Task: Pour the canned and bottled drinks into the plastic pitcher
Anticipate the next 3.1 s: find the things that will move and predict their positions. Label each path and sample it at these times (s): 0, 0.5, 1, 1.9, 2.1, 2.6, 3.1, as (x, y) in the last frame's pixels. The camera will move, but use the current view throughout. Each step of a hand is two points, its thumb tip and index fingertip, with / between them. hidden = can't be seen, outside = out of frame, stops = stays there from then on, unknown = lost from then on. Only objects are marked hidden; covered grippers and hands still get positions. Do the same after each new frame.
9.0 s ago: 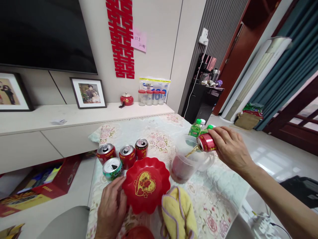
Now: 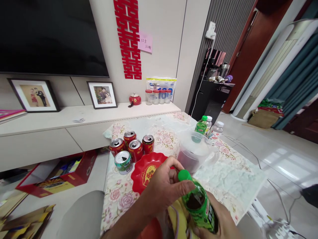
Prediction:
green tea bottle: (199, 204) (197, 201) (239, 188) (238, 158) stops
green bottle cap: (184, 176) (180, 172) (147, 161) (141, 168) stops
left hand: (195, 185)/(184, 173) (191, 179)/(180, 173) (152, 160)/(147, 156) (145, 168)/(142, 162) stops
right hand: (194, 224)/(186, 192) (193, 215)/(187, 195) (233, 199)/(233, 177) (252, 168)/(245, 154) (253, 167)/(245, 153) (254, 166)/(247, 150) (256, 163)/(246, 148)

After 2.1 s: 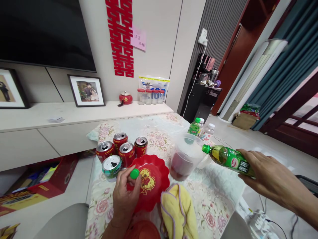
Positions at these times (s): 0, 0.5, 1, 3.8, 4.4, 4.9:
green tea bottle: (230, 159) (230, 157) (230, 157) (229, 137) (228, 133) (225, 138)
right hand: (243, 167)/(236, 155) (245, 166)/(238, 152) (246, 163)/(238, 150) (243, 135)/(223, 133) (233, 130)/(219, 127) (236, 135)/(220, 129)

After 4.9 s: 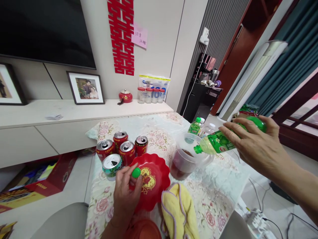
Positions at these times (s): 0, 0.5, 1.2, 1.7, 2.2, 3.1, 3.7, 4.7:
green tea bottle: (226, 138) (216, 193) (190, 203) (189, 204) (185, 199) (157, 136) (156, 143) (156, 142)
green bottle cap: (136, 173) (147, 175) (163, 189) (164, 193) (164, 179) (153, 120) (157, 129) (159, 127)
clear bottle with floral label: (209, 130) (209, 130) (209, 130) (209, 130) (209, 130) (209, 130) (207, 135) (237, 193)
white bottle cap: (212, 125) (212, 125) (212, 125) (212, 125) (212, 125) (212, 125) (212, 126) (237, 177)
left hand: (138, 174)/(136, 166) (150, 179)/(147, 169) (163, 190)/(170, 181) (167, 194)/(173, 186) (170, 189)/(167, 164) (155, 126)/(158, 115) (159, 135)/(161, 125) (226, 184)/(234, 170)
right hand: (238, 135)/(221, 128) (220, 206)/(212, 176) (195, 229)/(182, 190) (190, 228)/(182, 193) (184, 219)/(181, 187) unknown

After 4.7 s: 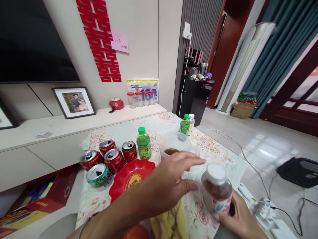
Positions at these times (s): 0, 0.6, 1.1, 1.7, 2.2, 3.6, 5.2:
clear bottle with floral label: (217, 191) outside (177, 230) (206, 193) (212, 151) (204, 143) hidden
white bottle cap: (216, 173) (174, 220) (157, 208) (131, 172) (120, 193) (119, 199) (116, 201)
left hand: (198, 183)/(208, 166) (184, 222)/(193, 202) (176, 207)/(180, 188) (138, 169)/(139, 166) (127, 191)/(130, 186) (127, 198)/(131, 192) (128, 199)/(132, 193)
right hand: (213, 208)/(209, 183) outside/(176, 209) outside/(171, 199) (204, 209)/(201, 173) (222, 162)/(215, 143) (224, 145)/(213, 133) unknown

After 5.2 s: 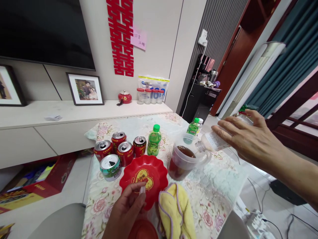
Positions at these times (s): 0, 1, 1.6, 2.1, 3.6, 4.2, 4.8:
clear bottle with floral label: hidden (218, 146) (185, 205) (183, 209) (138, 123) (137, 130) (140, 128)
white bottle cap: (142, 191) (143, 190) (157, 187) (160, 193) (130, 114) (134, 122) (138, 120)
green tea bottle: (192, 129) (192, 129) (192, 129) (192, 129) (192, 129) (192, 129) (208, 146)
left hand: (148, 191)/(145, 186) (145, 187)/(145, 183) (162, 194)/(163, 174) (164, 201)/(171, 184) (134, 119)/(134, 112) (138, 126)/(137, 121) (136, 119)/(135, 112)

